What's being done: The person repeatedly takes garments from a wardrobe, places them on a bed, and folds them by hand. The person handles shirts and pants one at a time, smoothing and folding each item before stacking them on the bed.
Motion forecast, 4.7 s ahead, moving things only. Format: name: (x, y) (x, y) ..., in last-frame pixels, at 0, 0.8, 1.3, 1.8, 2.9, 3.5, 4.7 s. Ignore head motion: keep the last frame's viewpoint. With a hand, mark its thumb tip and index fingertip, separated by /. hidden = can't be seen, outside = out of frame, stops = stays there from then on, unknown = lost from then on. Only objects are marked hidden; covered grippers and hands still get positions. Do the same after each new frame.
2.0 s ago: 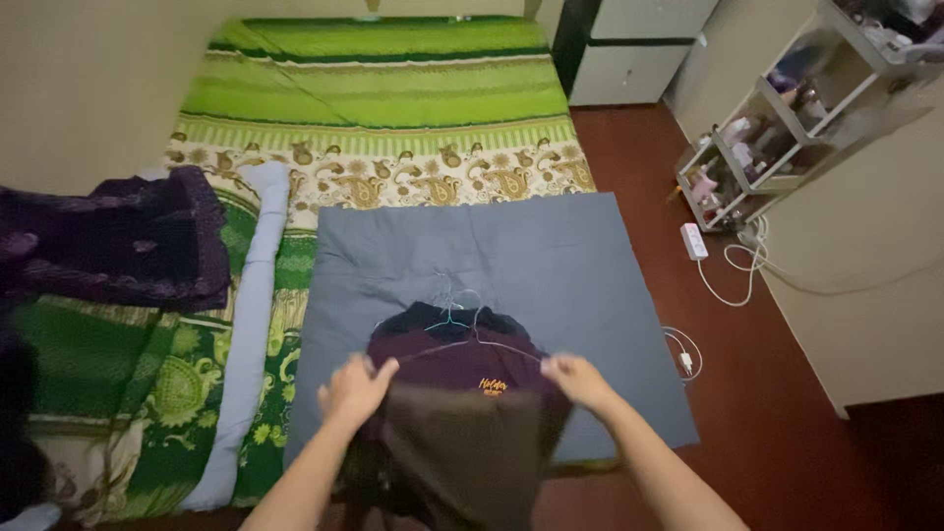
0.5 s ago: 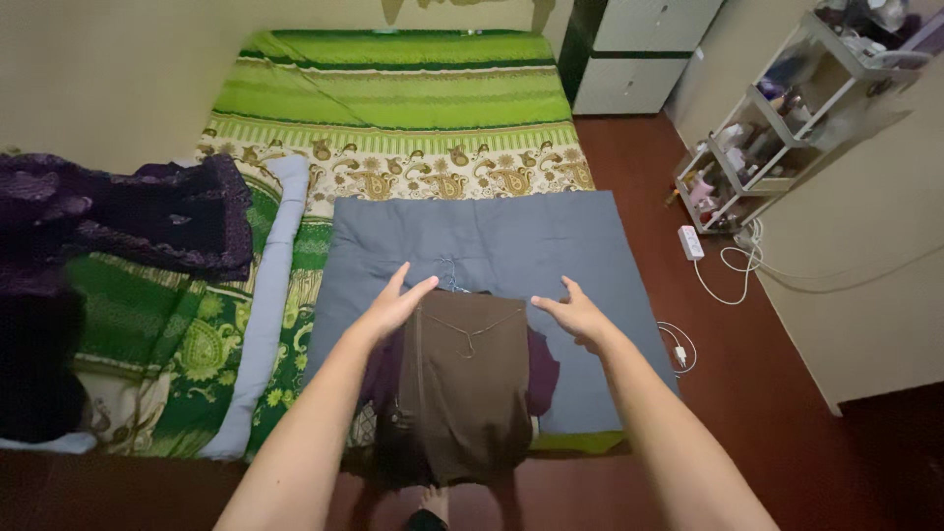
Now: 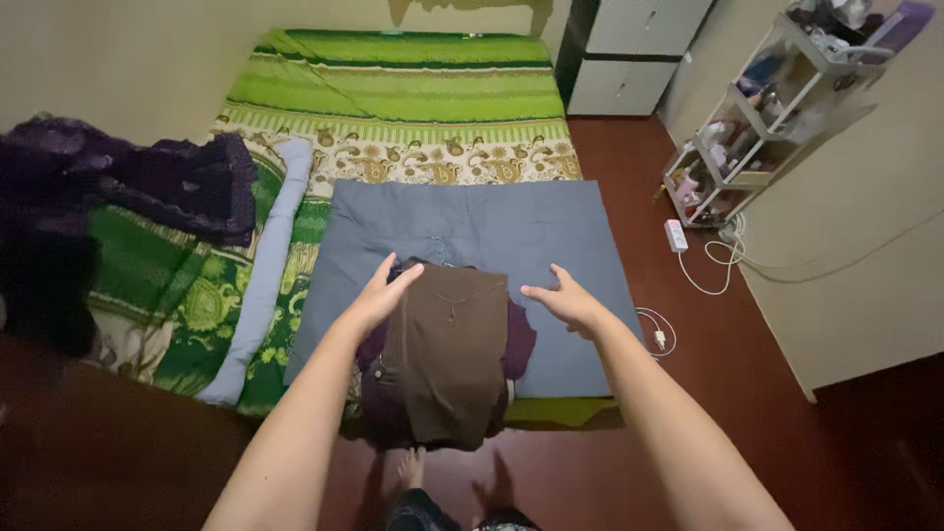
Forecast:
left hand: (419, 267)/(391, 255) (324, 362)/(292, 350) outside outside outside unknown
right hand: (523, 290)/(556, 265) (494, 373)/(486, 311) (394, 480)/(361, 407) outside outside outside unknown

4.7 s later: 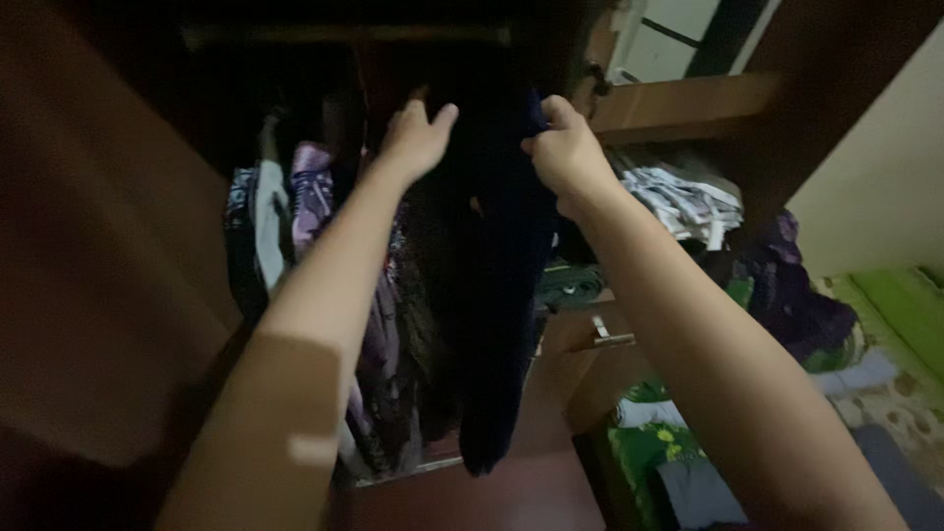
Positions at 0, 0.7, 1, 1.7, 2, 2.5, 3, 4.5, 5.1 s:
navy printed shirt on hanger: (509, 280) (650, 374) (773, 509) outside outside outside outside outside outside
left hand: (451, 109)/(420, 94) (597, 213)/(560, 205) (728, 322)/(664, 319) outside/(908, 496) outside outside/(866, 527) (855, 527)/(815, 496) outside outside
right hand: (534, 143)/(524, 119) (834, 339)/(819, 322) outside outside outside outside outside outside outside

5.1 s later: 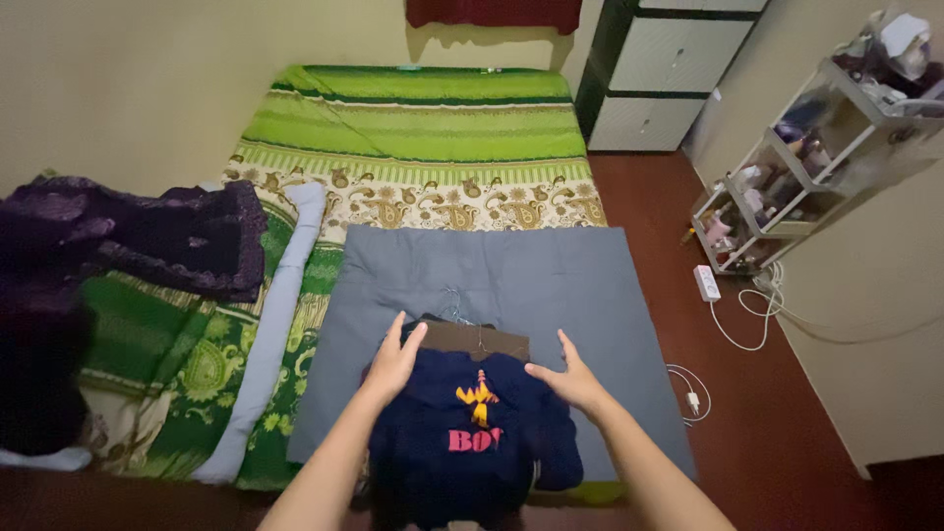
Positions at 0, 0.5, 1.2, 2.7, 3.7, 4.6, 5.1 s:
left hand: (421, 326)/(400, 311) (417, 341)/(396, 324) (341, 442)/(319, 406) outside outside unknown
right hand: (528, 368)/(564, 330) (540, 390)/(569, 343) (543, 447)/(547, 388) outside outside unknown

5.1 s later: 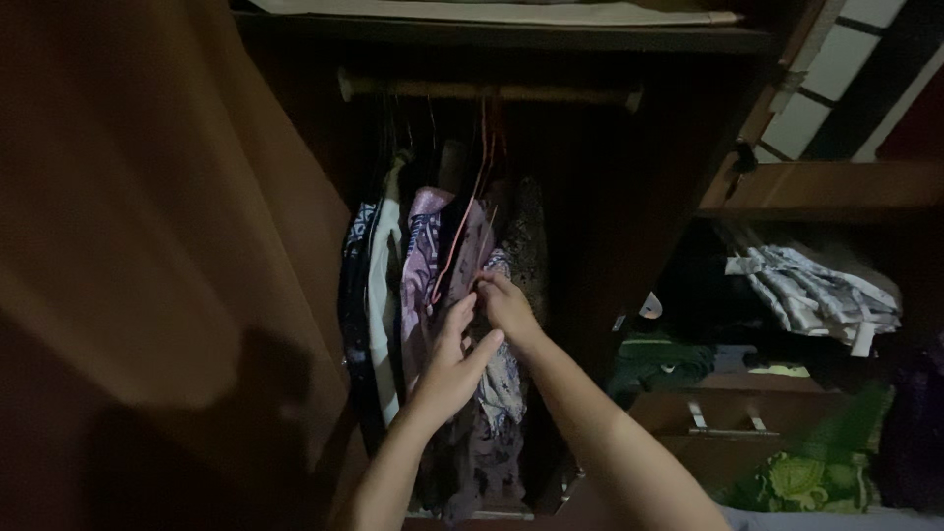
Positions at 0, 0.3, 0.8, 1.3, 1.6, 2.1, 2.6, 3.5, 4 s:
floral patterned garment on hanger: (509, 332) (512, 336) (546, 345) (611, 511) outside outside outside outside outside
left hand: (498, 333)/(472, 293) (494, 329)/(471, 292) (531, 323)/(514, 288) (585, 311)/(559, 280) (707, 374)/(682, 365) outside outside outside outside
right hand: (481, 286)/(472, 276) (485, 278)/(482, 280) (580, 284)/(560, 297) outside outside outside outside outside outside

